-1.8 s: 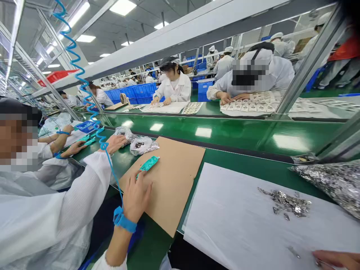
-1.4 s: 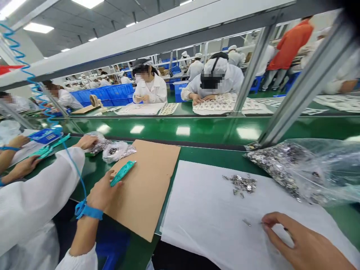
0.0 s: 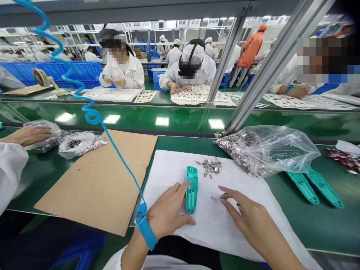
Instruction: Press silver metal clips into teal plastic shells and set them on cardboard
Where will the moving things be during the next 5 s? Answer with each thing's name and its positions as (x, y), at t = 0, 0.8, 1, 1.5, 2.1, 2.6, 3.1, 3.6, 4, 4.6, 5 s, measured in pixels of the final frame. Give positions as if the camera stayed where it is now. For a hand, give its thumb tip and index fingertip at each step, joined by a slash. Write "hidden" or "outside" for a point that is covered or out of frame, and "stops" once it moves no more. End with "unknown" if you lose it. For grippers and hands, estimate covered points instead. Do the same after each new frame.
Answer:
teal plastic shell: (192, 190) (194, 191) (194, 191) (194, 191) (198, 198) (198, 198) (198, 199) (198, 198) (198, 199) (196, 200) (196, 198)
small wooden pressing stick: (238, 205) hidden hidden hidden (211, 177) (213, 184) (211, 185) (214, 186) (217, 187) (206, 188) (213, 195)
silver metal clip: (211, 205) (200, 214) (200, 214) (201, 213) hidden hidden hidden hidden hidden hidden hidden
left hand: (195, 224)/(190, 182) (205, 225)/(195, 193) (205, 223)/(195, 194) (205, 223)/(195, 193) (202, 221)/(196, 198) (199, 217)/(197, 200) (199, 213)/(198, 200) (200, 213)/(199, 199) (197, 208)/(198, 200) (197, 206)/(197, 202) (197, 207)/(195, 203)
right hand: (224, 200)/(219, 192) (203, 217)/(199, 217) (204, 217)/(199, 217) (204, 219)/(202, 215) (207, 167)/(205, 167) (214, 170)/(207, 175) (215, 174)/(206, 181) (208, 168)/(201, 181) (218, 169)/(211, 180) (209, 171)/(202, 181) (201, 176)/(195, 185)

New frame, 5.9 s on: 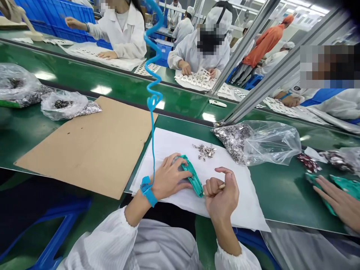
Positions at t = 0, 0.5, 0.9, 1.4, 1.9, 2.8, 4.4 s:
small wooden pressing stick: (221, 187) (222, 191) (222, 194) (218, 192) (215, 192) hidden hidden
left hand: (192, 186)/(191, 178) (194, 186)/(192, 178) (194, 187)/(191, 178) (193, 186)/(191, 178) (192, 186)/(191, 177) (181, 178)/(196, 168) (84, 143)/(77, 128)
right hand: (229, 171)/(219, 174) (221, 172)/(212, 177) (231, 179)/(221, 183) (226, 179)/(216, 182) (224, 178)/(215, 181) (190, 178)/(193, 175) (216, 182)/(209, 176)

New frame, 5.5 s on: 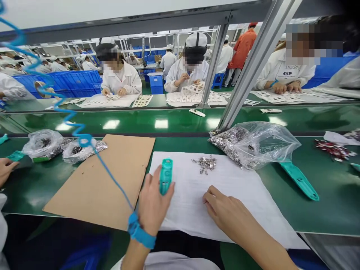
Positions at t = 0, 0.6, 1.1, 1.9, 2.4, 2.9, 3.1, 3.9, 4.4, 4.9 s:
teal plastic shell: (165, 177) (190, 190) (192, 191) (192, 190) (192, 190) (191, 189) (191, 189) (192, 189) stops
silver metal clip: hidden (212, 203) (197, 209) (204, 204) (208, 202) (198, 210) (198, 211) hidden hidden hidden
left hand: (171, 181)/(161, 166) (197, 222)/(190, 187) (196, 220)/(193, 193) (196, 218)/(192, 193) (197, 217)/(193, 192) (198, 217)/(194, 194) (198, 218)/(194, 193) (198, 216)/(192, 191) (190, 195)/(193, 194) (190, 194)/(195, 193)
right hand: (212, 201)/(210, 206) (214, 205)/(205, 201) (206, 212)/(197, 211) (218, 197)/(216, 201) (212, 206)/(205, 205) (201, 209)/(198, 214) (203, 210)/(201, 215) (223, 155)/(224, 179) (206, 159)/(212, 180) (203, 162)/(208, 181)

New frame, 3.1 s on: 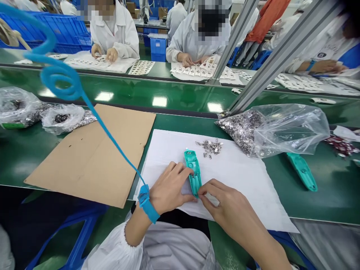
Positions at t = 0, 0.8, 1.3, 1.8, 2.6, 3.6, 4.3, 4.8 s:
small wooden pressing stick: hidden (212, 174) (205, 176) hidden hidden hidden hidden hidden
left hand: (198, 201)/(195, 177) (198, 199)/(193, 174) (191, 178)/(194, 177) (192, 178)/(196, 177) (193, 179)/(196, 178) (194, 179)/(191, 177) (199, 188)/(198, 178) (199, 189)/(198, 178)
right hand: (204, 194)/(201, 199) (246, 140)/(240, 167) (220, 143)/(222, 166) (216, 146)/(217, 168) (218, 146)/(219, 167) (207, 150)/(209, 172) (234, 175)/(236, 196) (223, 173)/(226, 192)

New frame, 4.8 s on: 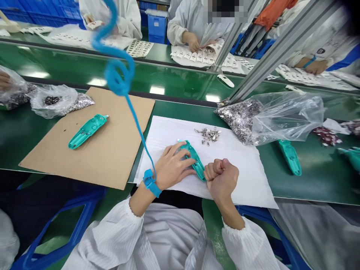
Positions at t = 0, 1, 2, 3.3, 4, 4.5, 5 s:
teal plastic shell: (194, 160) (193, 164) (189, 155) hidden (285, 158) stops
teal plastic shell: (88, 131) (88, 131) (88, 131) (88, 131) (87, 135) (173, 151) (178, 156)
left hand: (196, 173)/(195, 164) (196, 176)/(193, 166) (188, 170)/(194, 148) (125, 143)/(125, 133) (93, 138)/(84, 138) (176, 156)/(172, 141) (178, 171)/(178, 149)
right hand: (220, 158)/(221, 175) (222, 167)/(223, 186) (193, 164)/(195, 157) unknown

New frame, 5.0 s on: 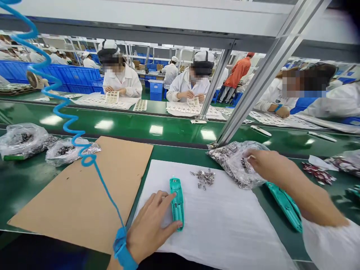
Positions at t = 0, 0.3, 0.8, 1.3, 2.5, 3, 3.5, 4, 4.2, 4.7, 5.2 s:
silver metal clip: hidden (207, 191) (205, 205) (205, 210) (190, 215) (179, 223) hidden hidden hidden hidden hidden
left hand: (178, 223)/(177, 195) (185, 239)/(181, 202) (189, 237)/(183, 192) (189, 238)/(182, 191) (189, 240)/(183, 192) (187, 233)/(183, 192) (176, 227)/(182, 196) (186, 220)/(184, 205) (183, 213)/(184, 204) (184, 212)/(184, 205) (181, 209)/(183, 205)
right hand: (252, 159)/(250, 160) (217, 194)/(211, 193) (209, 208)/(205, 209) (208, 211)/(209, 215) (198, 222)/(188, 216) (185, 225)/(178, 224) (190, 209)/(188, 209) (197, 168)/(200, 189) (192, 170)/(198, 191) (189, 176)/(193, 195) (190, 178)/(189, 176)

